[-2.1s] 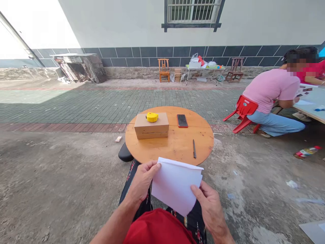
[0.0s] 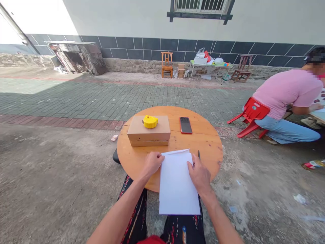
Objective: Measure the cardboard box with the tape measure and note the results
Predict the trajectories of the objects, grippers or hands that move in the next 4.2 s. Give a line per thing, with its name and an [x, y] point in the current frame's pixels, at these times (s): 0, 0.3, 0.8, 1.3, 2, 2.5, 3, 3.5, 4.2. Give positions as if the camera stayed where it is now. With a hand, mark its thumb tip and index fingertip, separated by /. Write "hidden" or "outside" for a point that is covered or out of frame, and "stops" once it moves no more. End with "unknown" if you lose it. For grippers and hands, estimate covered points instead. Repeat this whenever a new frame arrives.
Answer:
white paper notepad: [178, 182] [178, 181] [176, 181] [177, 181] [177, 180] [177, 177] [177, 174] [175, 173] [178, 172]
left hand: [163, 157]/[161, 163] [162, 157]/[162, 162] [163, 162]/[165, 161] [174, 171]/[173, 161] [174, 171]/[172, 160] [173, 170]/[172, 158] [154, 172]/[158, 169] [157, 185]/[161, 180] [169, 191]/[170, 173]
right hand: [190, 162]/[191, 155] [189, 163]/[189, 157] [179, 169]/[177, 163] [180, 167]/[178, 162] [178, 161]/[175, 154] [194, 168]/[192, 162] [198, 197]/[194, 206] [192, 194]/[192, 206] [205, 164]/[207, 170]

